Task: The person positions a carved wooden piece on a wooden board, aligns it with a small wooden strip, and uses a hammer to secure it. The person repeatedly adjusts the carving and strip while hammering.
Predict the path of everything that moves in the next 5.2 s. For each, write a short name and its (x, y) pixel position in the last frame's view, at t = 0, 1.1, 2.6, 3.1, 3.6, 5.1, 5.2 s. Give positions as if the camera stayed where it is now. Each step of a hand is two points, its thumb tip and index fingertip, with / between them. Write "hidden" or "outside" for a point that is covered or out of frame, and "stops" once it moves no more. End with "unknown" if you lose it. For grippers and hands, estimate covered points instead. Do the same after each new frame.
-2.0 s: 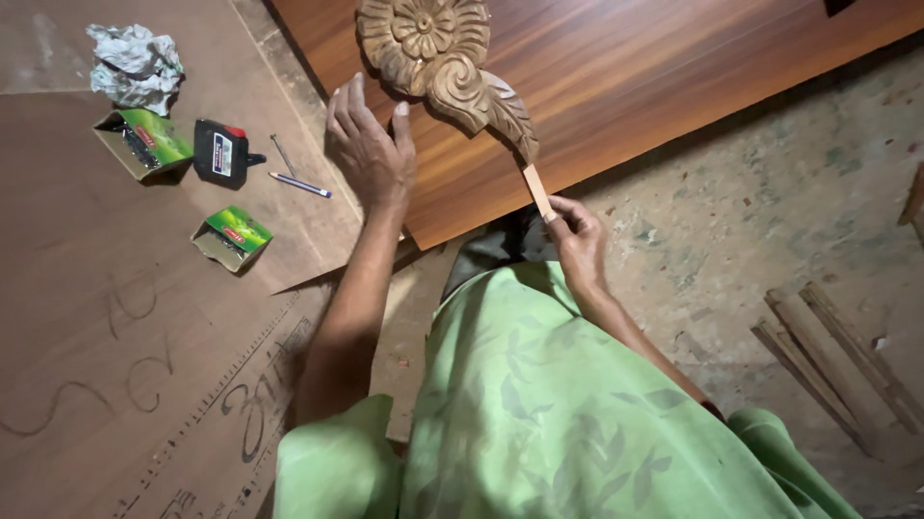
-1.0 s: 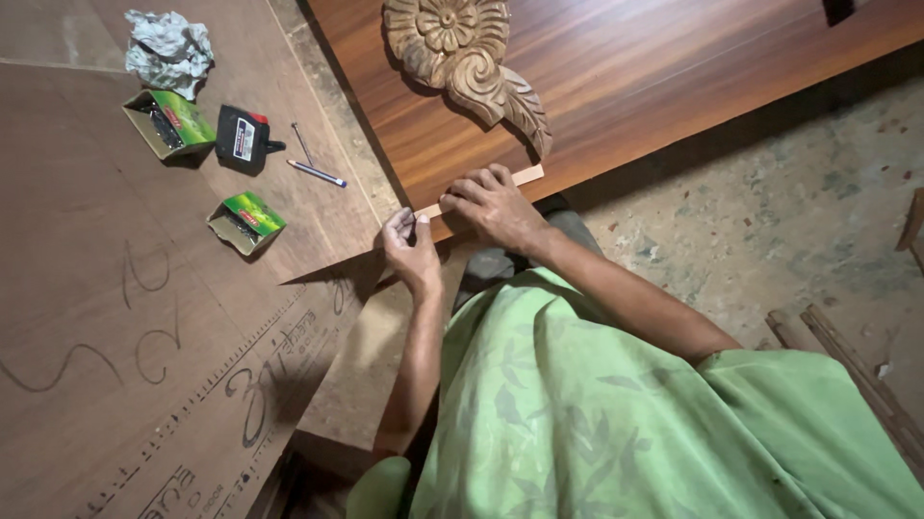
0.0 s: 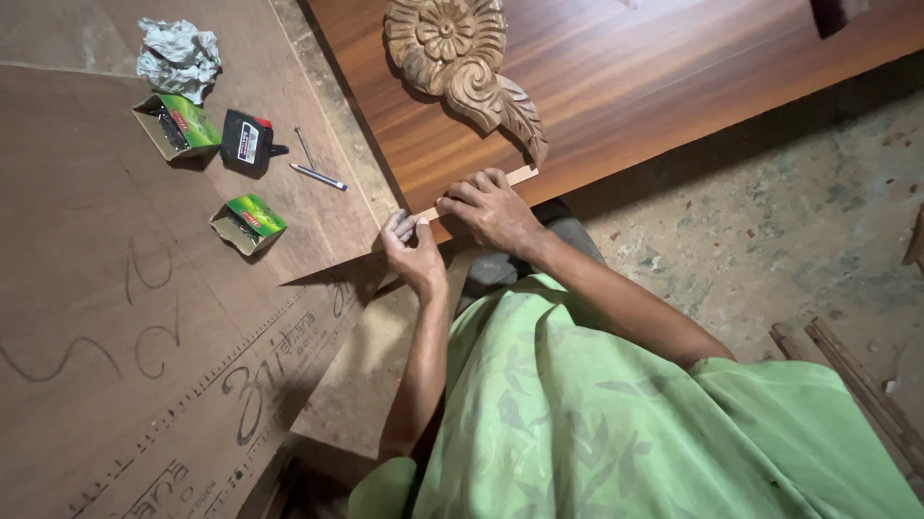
thin pale wooden strip: (472, 195) (455, 202) (466, 200) (470, 196) (471, 198) (481, 183) (481, 183)
left hand: (421, 220)/(401, 210) (419, 228)/(381, 223) (426, 217)/(387, 212) (424, 216)/(389, 209) (425, 214)/(394, 206) (525, 133)/(539, 104) (525, 132)/(540, 103)
right hand: (464, 222)/(441, 202) (452, 225)/(425, 209) (501, 204)/(490, 184) (555, 168)/(550, 142) (529, 173)/(553, 143) (531, 166)/(552, 135) (530, 166)/(552, 135)

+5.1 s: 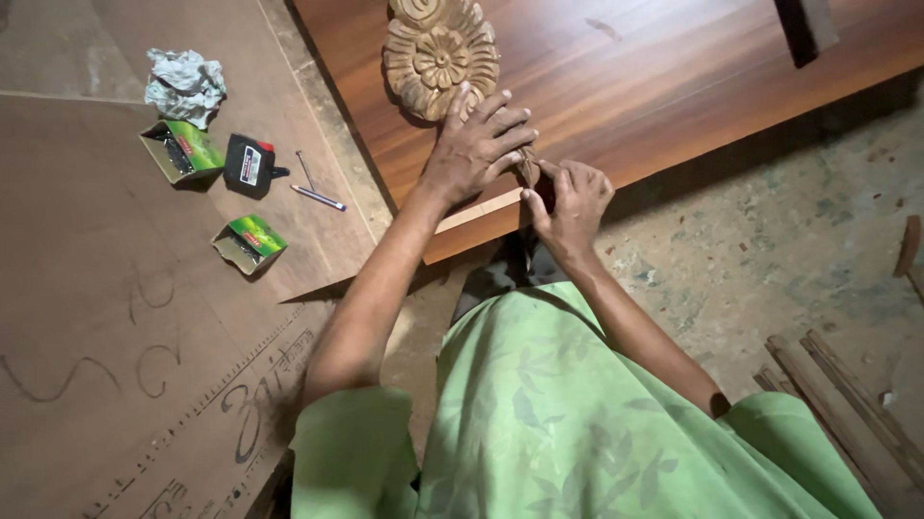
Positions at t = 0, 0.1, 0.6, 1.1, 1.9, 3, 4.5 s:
thin pale wooden strip: (471, 213) (471, 213) (471, 213) (471, 213) (471, 213) (471, 213) outside
carved floral wooden piece: (442, 59) (444, 61) (445, 60) (448, 65) (447, 48) (437, 23) (428, 17)
hammer with long wooden handle: (804, 22) (804, 22) (804, 22) (828, 27) (593, 231) (594, 225) outside
left hand: (520, 160)/(532, 132) (520, 159)/(533, 131) (518, 154)/(536, 129) (516, 161)/(539, 137) (524, 148)/(539, 125) (516, 140)/(537, 122) outside
right hand: (525, 192)/(546, 162) (525, 192)/(546, 162) (527, 192)/(547, 161) (736, 45)/(762, 24) (598, 272)/(605, 234) (605, 277)/(612, 243) outside

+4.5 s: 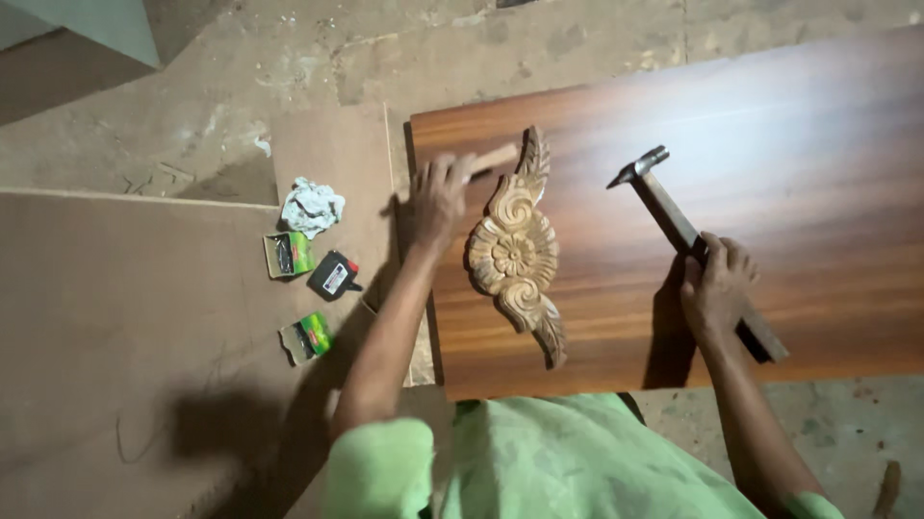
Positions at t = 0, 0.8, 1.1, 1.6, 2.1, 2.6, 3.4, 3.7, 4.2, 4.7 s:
thin pale wooden strip: (479, 163) (482, 109) (487, 112) (467, 114) (474, 108) (483, 125) (490, 130) stops
carved floral wooden piece: (513, 254) (513, 254) (536, 242) (533, 239) (530, 236) (541, 258) (546, 258) (543, 256) stops
hammer with long wooden handle: (696, 248) (714, 211) stops
left hand: (456, 180)/(469, 162) (467, 121)/(496, 96) (464, 116)/(461, 87) (433, 122)/(397, 113) (430, 113)/(388, 106) (436, 127)/(395, 114) (444, 129)/(414, 113) (442, 128)/(413, 113) (442, 128)/(413, 115) (435, 127)/(403, 113)
right hand: (689, 260)/(705, 235) (556, 123)/(563, 90) (523, 105)/(520, 95) (515, 107)/(511, 94) (514, 95)/(510, 76) (544, 145)/(569, 114) (548, 145)/(570, 116) (540, 126)/(554, 99) (536, 111)/(543, 97) (539, 137)/(564, 102)

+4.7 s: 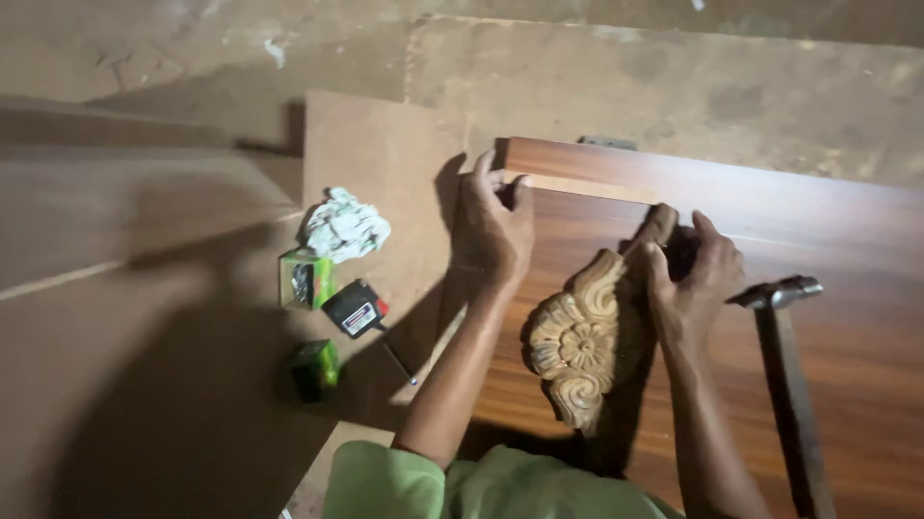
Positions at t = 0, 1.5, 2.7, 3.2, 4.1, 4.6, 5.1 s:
thin pale wooden strip: (582, 187) (565, 168) (565, 168) (565, 168) (565, 168) (585, 159) (583, 156)
carved floral wooden piece: (580, 347) (593, 322) (576, 352) (569, 354) (571, 361) (587, 347) (587, 347)
hammer with long wooden handle: (795, 404) (795, 404) (744, 485) outside (699, 418) (834, 430) (853, 432)
left hand: (523, 182)/(488, 154) (628, 291)/(638, 249) (640, 323)/(616, 281) (638, 321)/(609, 272) (642, 325)/(610, 279) (541, 205)/(504, 182) (549, 183)/(513, 160)
right hand: (646, 239)/(699, 210) (645, 258)/(730, 226) (726, 486)/(755, 478) (719, 491)/(756, 475) (695, 418)/(701, 380) (801, 387)/(842, 376) (613, 223)/(604, 178)

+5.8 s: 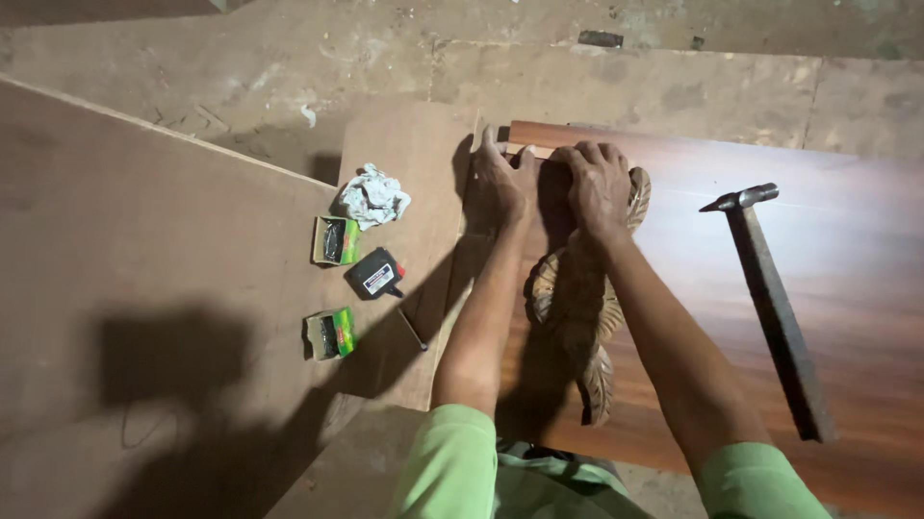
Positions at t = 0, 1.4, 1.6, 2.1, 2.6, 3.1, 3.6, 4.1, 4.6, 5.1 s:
thin pale wooden strip: (556, 154) (572, 178) (575, 174) (564, 173) (562, 183) (537, 339) (514, 482) stops
hammer with long wooden handle: (772, 310) (808, 197) (795, 209) (792, 195) (761, 322) (772, 404) (784, 501) stops
left hand: (530, 153)/(487, 129) (531, 167)/(496, 142) (530, 167)/(495, 141) (532, 168)/(497, 142) (520, 176)/(490, 149) (449, 229)/(435, 214) (446, 455)/(429, 439) (460, 462)/(443, 444) (463, 460)/(446, 442) (468, 460)/(446, 442)
right hand: (575, 170)/(560, 154) (685, 203)/(622, 186) (680, 195)/(615, 171) (680, 183)/(617, 171) (735, 284)/(757, 262) (744, 362)/(777, 339) (503, 498)/(495, 469) (512, 497)/(504, 468) stops

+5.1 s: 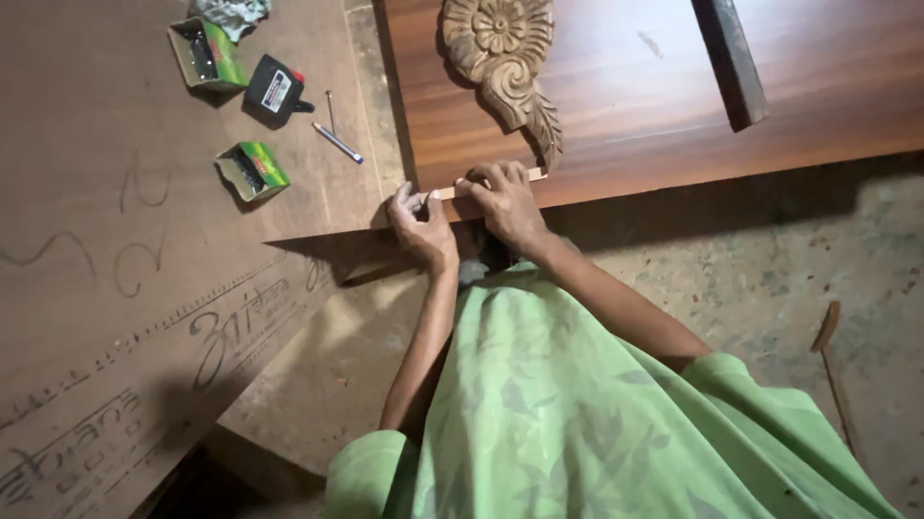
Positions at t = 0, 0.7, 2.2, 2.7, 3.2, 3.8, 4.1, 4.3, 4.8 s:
thin pale wooden strip: (484, 185) (465, 175) (471, 175) (468, 178) (469, 173) (414, 130) (384, 106) (382, 115) (513, 171)
hammer with long wooden handle: (725, 43) outside (600, 117) (597, 200) (605, 161) (593, 113) (586, 101) (597, 107) (640, 123)
left hand: (433, 193)/(406, 184) (424, 189)/(390, 185) (432, 186)/(400, 181) (428, 187)/(398, 182) (426, 185)/(396, 177) (430, 17)/outside (473, 19)/outside (462, 19)/outside (494, 117)/(500, 94)
right hand: (485, 200)/(459, 182) outside (569, 130)/(522, 114) (592, 186)/(606, 158) (604, 175)/(616, 137) (595, 141)/(608, 90) (585, 132)/(589, 83) (601, 127)/(606, 83) (545, 188)/(567, 150)

